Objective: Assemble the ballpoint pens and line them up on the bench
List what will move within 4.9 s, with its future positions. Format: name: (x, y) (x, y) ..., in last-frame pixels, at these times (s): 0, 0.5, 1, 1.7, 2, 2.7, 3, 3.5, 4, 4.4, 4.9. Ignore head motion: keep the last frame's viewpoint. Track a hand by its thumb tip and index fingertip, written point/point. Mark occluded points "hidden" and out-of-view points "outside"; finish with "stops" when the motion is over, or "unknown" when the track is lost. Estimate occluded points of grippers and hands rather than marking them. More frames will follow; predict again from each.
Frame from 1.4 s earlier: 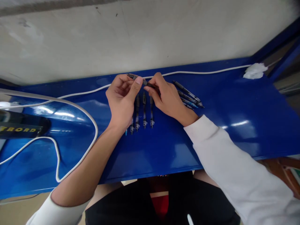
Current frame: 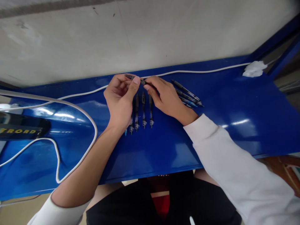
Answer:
black ballpoint pen with grey grip: (142, 81) (135, 79) (117, 70) (119, 72) (119, 71) (137, 79) (128, 77) (119, 73) (124, 75) (126, 76) (139, 81)
left hand: (141, 78)/(136, 80) (130, 72)/(128, 81) (99, 60)/(108, 67) (99, 62)/(111, 69) (100, 59)/(111, 66) (142, 80)/(131, 68) (133, 74)/(124, 66) (113, 68)/(111, 66) (125, 72)/(120, 65) (129, 73)/(122, 65) (144, 81)/(138, 73)
right hand: (146, 86)/(143, 88) (145, 86)/(143, 86) (147, 85)/(147, 86) (146, 84)/(146, 87) (146, 85)/(146, 86) (145, 87)/(144, 86) (144, 89)/(148, 84) (148, 83)/(155, 83) (146, 86)/(149, 88) (146, 87)/(146, 90) (143, 90)/(145, 88)

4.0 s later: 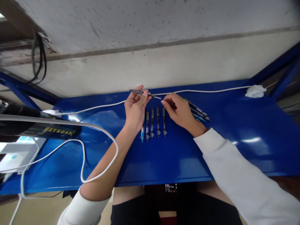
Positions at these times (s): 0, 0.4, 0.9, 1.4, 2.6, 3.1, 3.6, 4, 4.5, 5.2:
black ballpoint pen with grey grip: (147, 94) (148, 95) (158, 99) (160, 101) (159, 100) (159, 99) stops
left hand: (149, 92)/(144, 87) (152, 94)/(146, 87) (163, 99)/(157, 93) (166, 101)/(161, 97) (164, 99)/(159, 97) (163, 98)/(158, 97) (161, 97)/(157, 96) stops

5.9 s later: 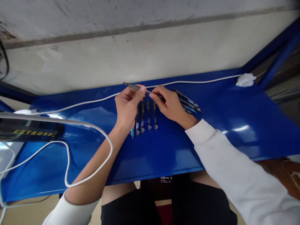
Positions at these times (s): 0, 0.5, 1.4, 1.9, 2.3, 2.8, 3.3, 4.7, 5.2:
right hand: (150, 96)/(153, 99) (150, 97)/(153, 97) (153, 93)/(155, 97) (152, 94)/(154, 97) (153, 93)/(155, 98) (153, 93)/(155, 98) (153, 93)/(155, 98) (155, 83)/(158, 99) (159, 76)/(166, 95)

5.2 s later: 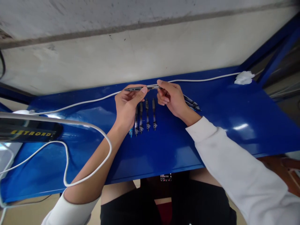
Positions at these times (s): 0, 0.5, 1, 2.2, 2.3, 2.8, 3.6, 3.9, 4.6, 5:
black ballpoint pen with grey grip: (146, 89) (142, 86) (144, 88) (174, 95) (174, 97) (174, 97) (168, 95) (169, 94) (163, 94) (156, 93)
left hand: (149, 88)/(146, 87) (141, 83)/(141, 88) (145, 85)/(143, 88) (118, 71)/(134, 84) (118, 72)/(134, 84) (127, 73)/(139, 86) (162, 98)/(160, 95) (163, 102)/(163, 102) (159, 102)/(162, 99) (150, 96)/(155, 93)
right hand: (157, 75)/(164, 93) (154, 80)/(161, 87) (157, 75)/(164, 89) (180, 70)/(185, 85) (180, 70)/(185, 85) (182, 72)/(185, 85) (183, 68)/(182, 84) (183, 69)/(181, 85) (175, 68)/(177, 85) (163, 70)/(167, 86)

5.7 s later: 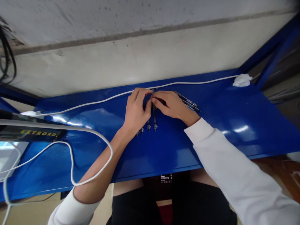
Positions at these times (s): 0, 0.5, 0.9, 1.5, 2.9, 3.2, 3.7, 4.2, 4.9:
black ballpoint pen with grey grip: (154, 96) (158, 110) (154, 119) stops
black ballpoint pen with grey grip: hidden hidden hidden (175, 107) (151, 82) (146, 91) stops
left hand: (149, 100)/(154, 94) (147, 98)/(152, 94) (154, 101)/(159, 99) (164, 113)/(156, 118) (151, 93)/(152, 86) (143, 88)/(149, 83) (137, 85)/(142, 81) (139, 84)/(143, 86) (138, 84)/(141, 87)
right hand: (152, 101)/(153, 104) (156, 112)/(163, 113) (160, 95)/(170, 102) (171, 108)/(176, 108) (153, 81)/(151, 86) (145, 95)/(142, 91) (146, 96)/(142, 94) (146, 97)/(145, 96) (145, 97)/(146, 97)

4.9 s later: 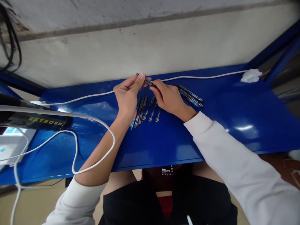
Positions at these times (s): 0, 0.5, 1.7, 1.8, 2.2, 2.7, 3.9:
left hand: (145, 74)/(147, 78) (144, 73)/(147, 74) (143, 73)/(144, 78) (145, 74)/(145, 75) (146, 75)/(146, 74) (146, 74)/(145, 76) (143, 73)/(142, 81)

